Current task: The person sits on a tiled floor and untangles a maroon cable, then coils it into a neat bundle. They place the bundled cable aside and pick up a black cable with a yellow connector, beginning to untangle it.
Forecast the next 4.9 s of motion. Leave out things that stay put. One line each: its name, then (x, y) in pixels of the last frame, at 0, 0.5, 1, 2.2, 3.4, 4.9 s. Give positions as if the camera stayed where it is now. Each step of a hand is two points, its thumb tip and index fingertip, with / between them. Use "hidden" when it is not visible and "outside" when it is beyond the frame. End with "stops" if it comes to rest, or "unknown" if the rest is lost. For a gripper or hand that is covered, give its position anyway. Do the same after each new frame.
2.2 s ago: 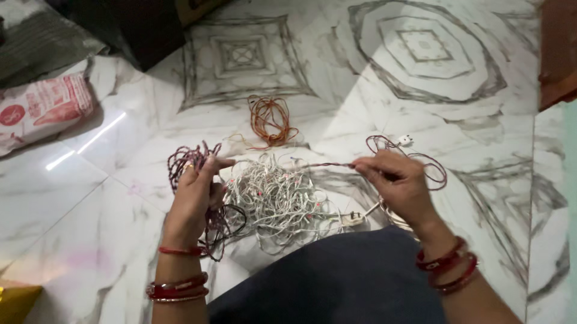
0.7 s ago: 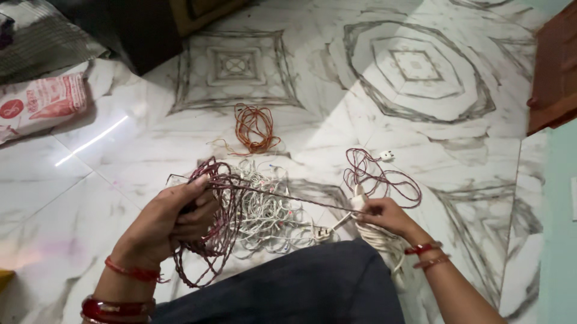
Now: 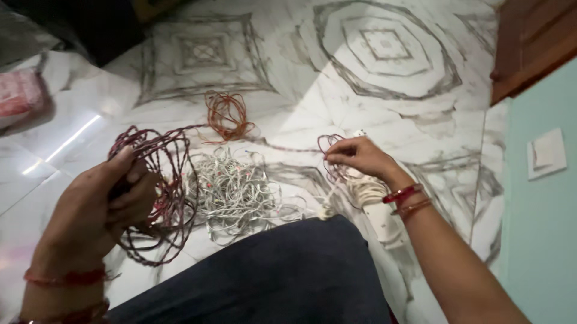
maroon twisted cable: (167, 176) (169, 193) (167, 203) (177, 218) (182, 213) (154, 177)
white power strip with wrapped cord: (374, 202) (370, 206) (416, 159) (401, 226) (393, 228) (396, 221)
left hand: (122, 149)/(128, 179) (128, 163)/(132, 192) (145, 175)/(147, 199) (162, 198)/(156, 224) (173, 204)/(162, 229) (107, 124)/(116, 144)
right hand: (334, 157)/(331, 153) (364, 211)/(374, 203) (412, 174)/(428, 149) (406, 221)/(397, 220) (354, 200)/(357, 198) (379, 216)/(393, 209)

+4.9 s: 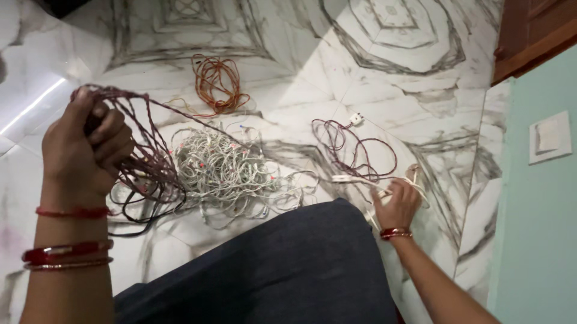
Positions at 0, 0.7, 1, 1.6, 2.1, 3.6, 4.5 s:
maroon twisted cable: (144, 153) (159, 176) (151, 173) (173, 187) (214, 163) (143, 167) outside
white power strip with wrapped cord: (392, 198) (394, 197) (395, 193) (389, 181) (397, 211) (418, 197) (415, 204)
left hand: (82, 88)/(96, 114) (125, 134)/(130, 157) (111, 133)/(119, 154) (157, 130)/(155, 151) (190, 86)/(196, 115) (112, 99)/(123, 127) outside
right hand: (375, 193)/(389, 186) (410, 175)/(406, 187) (376, 200)/(398, 189) (368, 190)/(392, 180) (420, 199)/(391, 193) (405, 219)/(417, 191) (331, 117)/(327, 121)

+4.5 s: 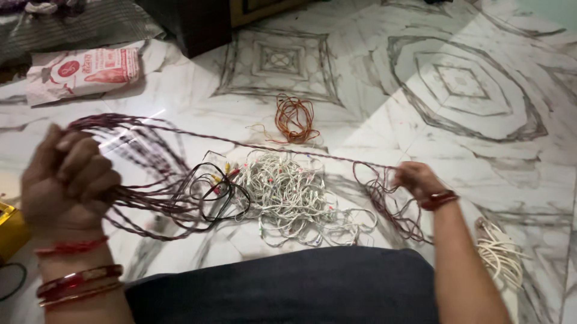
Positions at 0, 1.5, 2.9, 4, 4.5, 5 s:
maroon twisted cable: (149, 171) (297, 160) (379, 178) (331, 192) (353, 188) (337, 188)
left hand: (50, 127)/(59, 153) (296, 219)/(263, 196) (79, 118)/(81, 113) (51, 116)/(63, 122) (189, 124)/(220, 129) outside
right hand: (402, 167)/(397, 171) (323, 153)/(316, 156) (382, 169)/(384, 161) (333, 168)/(332, 175) (255, 152)/(265, 149) (356, 172)/(358, 179)

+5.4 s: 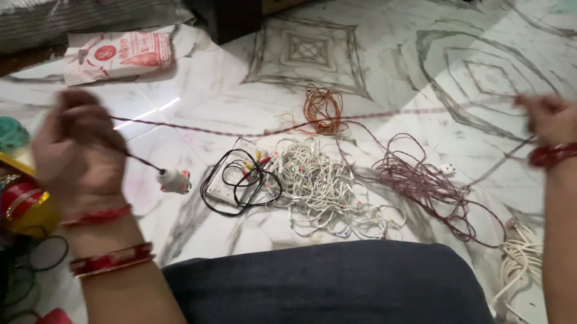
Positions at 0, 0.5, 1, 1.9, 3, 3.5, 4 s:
maroon twisted cable: (415, 180) (411, 207) (401, 201) (402, 195) (427, 171) (420, 171) (413, 173)
left hand: (54, 98)/(63, 104) (250, 107)/(281, 116) (301, 118)/(322, 152) (197, 82)/(191, 115) (300, 118)/(308, 146) (316, 133)/(323, 159) (326, 143)/(329, 173)
right hand: (522, 104)/(517, 107) (337, 158)/(353, 153) (304, 100)/(314, 97) (421, 171)/(417, 176) (327, 204)/(342, 193) (320, 206)/(332, 192) (308, 201)/(329, 179)

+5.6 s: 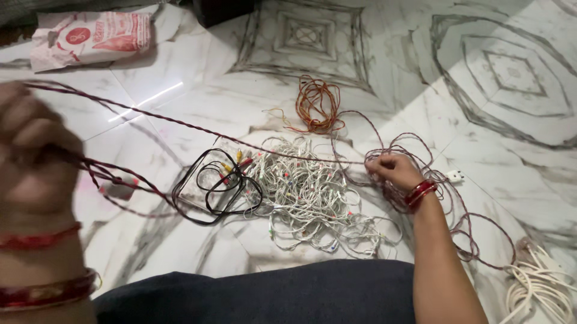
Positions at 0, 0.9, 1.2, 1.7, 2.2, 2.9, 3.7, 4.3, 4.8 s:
maroon twisted cable: (388, 176) (256, 236) (256, 236) (252, 162) (256, 159) (278, 157) (136, 151) (243, 190) (275, 190)
right hand: (367, 167)/(371, 176) (269, 205)/(264, 195) (282, 223)/(267, 150) (302, 198)/(294, 194) (355, 189)/(343, 207) (333, 171)/(329, 186) (394, 212)/(394, 213) (297, 191)/(312, 179) (294, 149)/(311, 130)

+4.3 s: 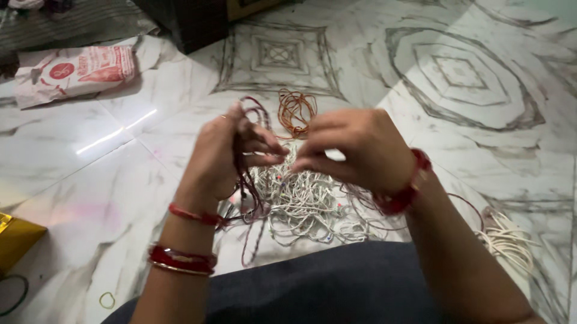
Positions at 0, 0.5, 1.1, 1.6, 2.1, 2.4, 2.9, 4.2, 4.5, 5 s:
maroon twisted cable: (252, 176) (278, 174) (266, 146) (155, 156) (139, 152) (191, 142) (214, 148) (256, 169) (287, 166) (300, 142)
left hand: (232, 101)/(242, 130) (288, 131)/(282, 160) (199, 95)/(197, 132) (17, 105)/(3, 136) unknown
right hand: (299, 169)/(310, 159) (292, 136)/(303, 120) (342, 138)/(347, 146) (415, 178)/(413, 186) (492, 164)/(485, 167) (346, 187)/(346, 163) (267, 157)/(260, 138) (296, 192)/(298, 187) (306, 172)/(305, 161) (317, 160)/(317, 148)

